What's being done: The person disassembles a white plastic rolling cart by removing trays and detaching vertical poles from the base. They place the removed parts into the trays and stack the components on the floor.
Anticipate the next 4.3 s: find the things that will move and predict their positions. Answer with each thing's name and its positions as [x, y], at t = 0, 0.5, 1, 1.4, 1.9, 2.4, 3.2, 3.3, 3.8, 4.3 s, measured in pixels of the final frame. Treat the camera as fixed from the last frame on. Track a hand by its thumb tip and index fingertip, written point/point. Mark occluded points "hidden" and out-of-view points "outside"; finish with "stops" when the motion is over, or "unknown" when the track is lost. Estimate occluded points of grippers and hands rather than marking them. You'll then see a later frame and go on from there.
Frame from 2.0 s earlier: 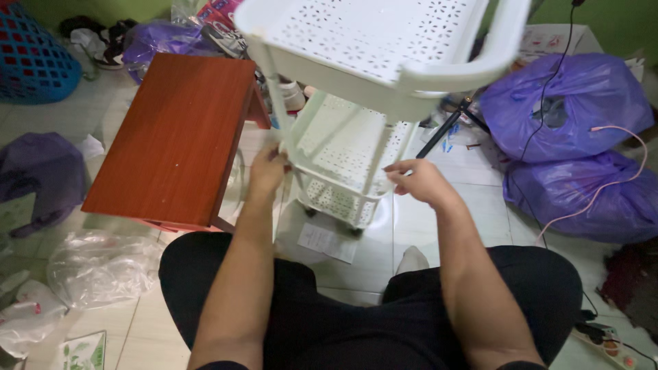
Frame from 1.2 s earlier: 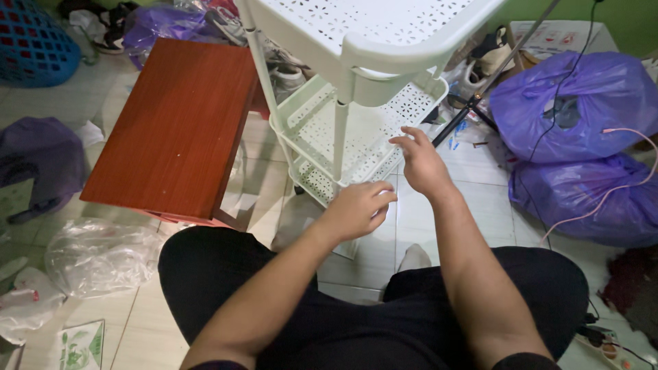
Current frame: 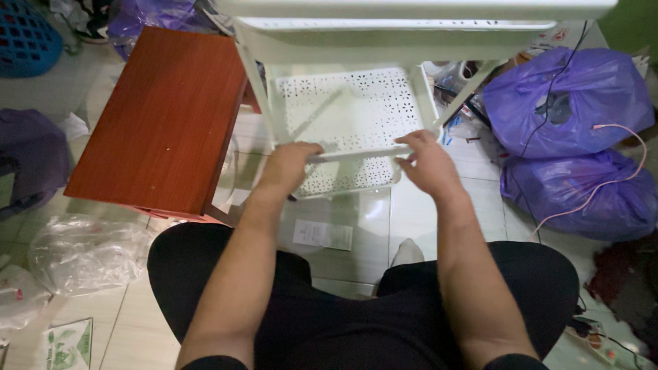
white plastic rolling cart: [350, 123] [353, 125] [353, 112] [345, 130] [380, 163] [379, 164] [388, 161] [392, 164] stops
white perforated tray with handle: [401, 26] [399, 28] [412, 30] [387, 44] [412, 58] [418, 52] [411, 53] [410, 55] [410, 49] [407, 47]
white plastic pole: [465, 96] [462, 104] [437, 131] [388, 154] [359, 169] [341, 158] [341, 160] stops
white plastic pole: hidden hidden hidden [458, 98] [463, 152] [468, 151] [445, 166] stops
left hand: [310, 155]/[319, 159] [353, 177]/[348, 149] [337, 148]/[315, 124] [328, 162]/[294, 121] [323, 152]/[309, 119] [325, 136]/[324, 110] [341, 123]/[315, 63] [344, 115]/[320, 66] [334, 106]/[318, 75] [333, 106]/[316, 80]
right hand: [398, 162]/[396, 143] [413, 155]/[415, 151] [375, 194]/[379, 159] [335, 237]/[326, 190] [359, 234]/[367, 218] [358, 182]/[363, 140] [359, 132]/[334, 124] [358, 135]/[333, 138] stops

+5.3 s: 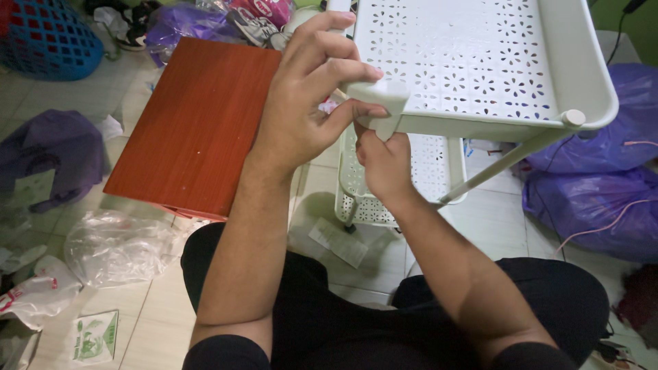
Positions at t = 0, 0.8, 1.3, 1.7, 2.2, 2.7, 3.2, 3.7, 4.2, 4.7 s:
white plastic rolling cart: [424, 168] [426, 169] [422, 170] [432, 165] [429, 170] [432, 170] [420, 175] [440, 185] [448, 188] [454, 190]
white perforated tray with handle: [461, 57] [461, 58] [457, 58] [461, 60] [468, 60] [467, 61] [471, 67] [457, 58] [452, 59] [458, 56]
white plastic pole: [373, 164] [375, 166] [371, 166] [370, 176] [375, 171] [378, 170] [387, 166] hidden hidden hidden
white plastic pole: [485, 174] [485, 174] [485, 174] [485, 174] [485, 174] [485, 174] [485, 174] [499, 168] [501, 174] [508, 176]
left hand: [376, 108]/[371, 76] [377, 106]/[373, 78] [379, 109]/[372, 76] [376, 107]/[373, 78] [386, 106]/[375, 69] [382, 103]/[372, 74] [399, 104]/[384, 76] [550, 122]/[553, 84] [558, 118]/[537, 107] [565, 118]/[538, 113]
right hand: [365, 129]/[353, 114] [363, 135]/[358, 133] [367, 128]/[351, 126] [354, 148]/[378, 154] [357, 132]/[365, 148] [355, 135]/[373, 152] [426, 186]/[436, 174] [517, 149]/[511, 125] [529, 142]/[505, 136] [522, 143]/[507, 131]

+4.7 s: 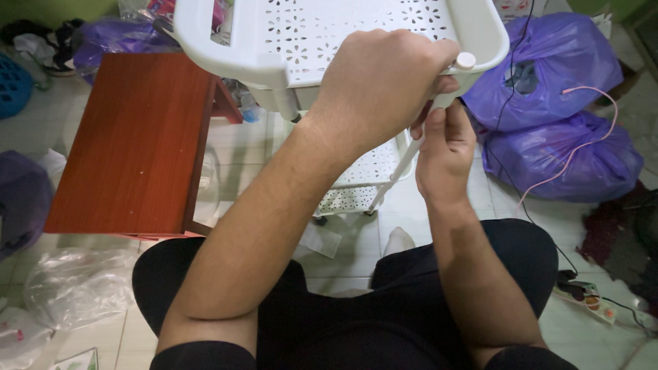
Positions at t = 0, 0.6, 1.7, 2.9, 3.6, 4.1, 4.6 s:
white plastic rolling cart: [368, 170] [365, 166] [361, 163] [363, 162] [358, 116] stops
white perforated tray with handle: [344, 29] [335, 32] [312, 38] [337, 22] [338, 8] outside outside
white plastic pole: [416, 146] [417, 143] [414, 134] [412, 137] [421, 131] stops
left hand: [459, 76]/[436, 75] [454, 71]/[436, 62] [454, 64]/[448, 33] [443, 73]/[430, 60] [425, 92]/[441, 58] [431, 54]/[468, 27] [348, 15]/outside
right hand: [437, 108]/[423, 98] [444, 107]/[426, 100] [429, 112]/[424, 96] [426, 111]/[419, 99] [502, 25]/[480, 0] [502, 9]/outside outside

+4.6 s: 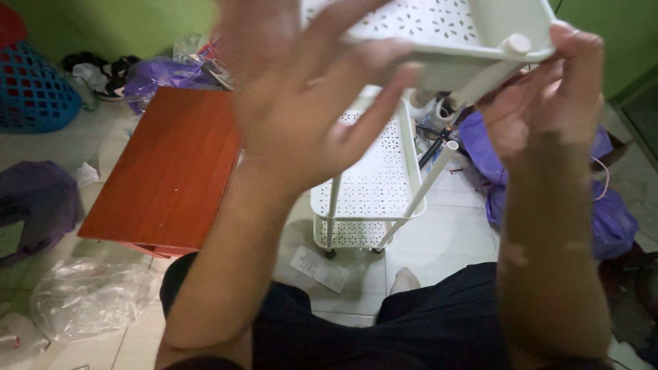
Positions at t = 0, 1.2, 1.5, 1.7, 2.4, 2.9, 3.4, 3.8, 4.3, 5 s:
white plastic rolling cart: [370, 180] [370, 180] [370, 180] [370, 180] [370, 180] [370, 180] [377, 151] stops
white perforated tray with handle: [432, 26] [188, 146] [183, 151] [174, 148] [179, 152] [178, 158] stops
white plastic pole: [335, 190] [335, 190] [335, 190] [335, 190] [335, 190] [335, 190] [352, 176] [350, 176] [352, 175] [328, 150]
left hand: [398, 80]/[394, 51] [105, 223]/[84, 209] [122, 225]/[104, 218] [118, 217]/[101, 211] [130, 210]/[105, 196] [143, 144]/[122, 131] [356, 200]/[360, 182] [354, 208]/[357, 193] [355, 205]/[355, 199] [349, 192]/[346, 179]
right hand: [561, 35]/[520, 3] [261, 191]/[259, 166] [258, 209]/[260, 184] [264, 221]/[264, 195] [293, 255]/[287, 240] [347, 223]/[343, 218] [359, 214]/[358, 206] stops

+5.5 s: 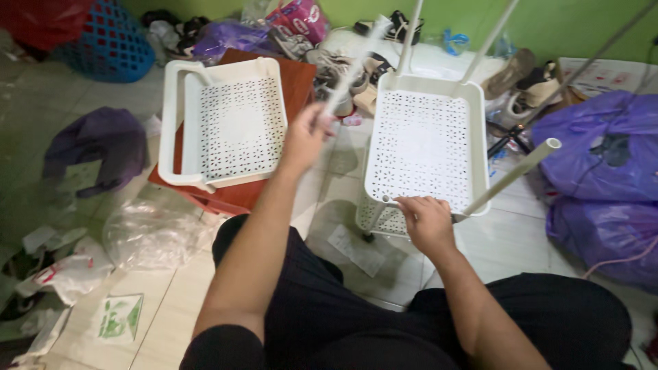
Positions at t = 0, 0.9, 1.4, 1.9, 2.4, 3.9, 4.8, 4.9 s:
white plastic rolling cart: [424, 149] [424, 149] [431, 149] [418, 152] [406, 147] [406, 150] [400, 148] [400, 147]
white plastic pole: [353, 72] [277, 130] stops
white plastic pole: [511, 178] [511, 178] [511, 178] [511, 178] [511, 178] [408, 101] [263, 117] [264, 117]
left hand: [328, 119]/[327, 107] [254, 154]/[248, 134] [374, 168]/[364, 145] [360, 180]/[363, 145] [374, 170]/[375, 145] [406, 151]/[402, 138] [271, 139]/[261, 134] [272, 141]/[262, 138]
right hand: [400, 206]/[397, 201] [400, 207]/[394, 197] [549, 200]/[552, 192] [469, 201]/[470, 191] [448, 201]/[454, 176] [450, 202]/[462, 174] stops

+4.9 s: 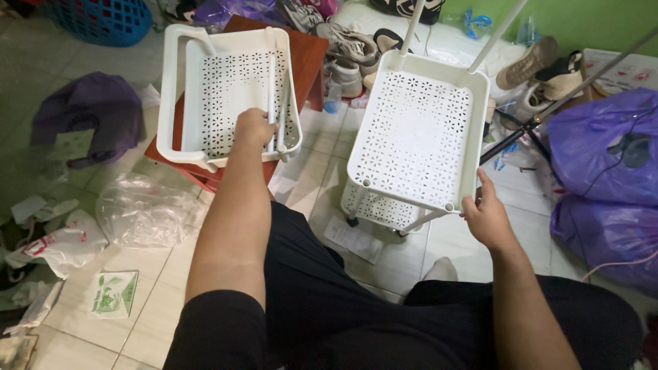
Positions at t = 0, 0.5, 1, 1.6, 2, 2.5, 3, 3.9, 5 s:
white plastic rolling cart: [416, 139] [417, 140] [428, 142] [428, 149] [433, 159] [434, 151] [432, 147] [431, 147] [421, 131]
white plastic pole: [271, 100] [278, 108] [288, 118] stops
left hand: [279, 126]/[268, 122] [282, 126]/[272, 119] [372, 191]/[351, 190] [349, 140]/[338, 136] [375, 189]/[376, 183] [370, 183]/[365, 177] [365, 173]/[365, 149] [390, 194]/[404, 188] [396, 169]/[383, 146]
right hand: [466, 197]/[482, 171] [466, 197]/[483, 169] [477, 201]/[477, 181] [432, 227]/[426, 212] [475, 209]/[468, 186] [458, 204]/[463, 188] [442, 210]/[443, 193] [486, 203]/[497, 188] [473, 209]/[476, 188]

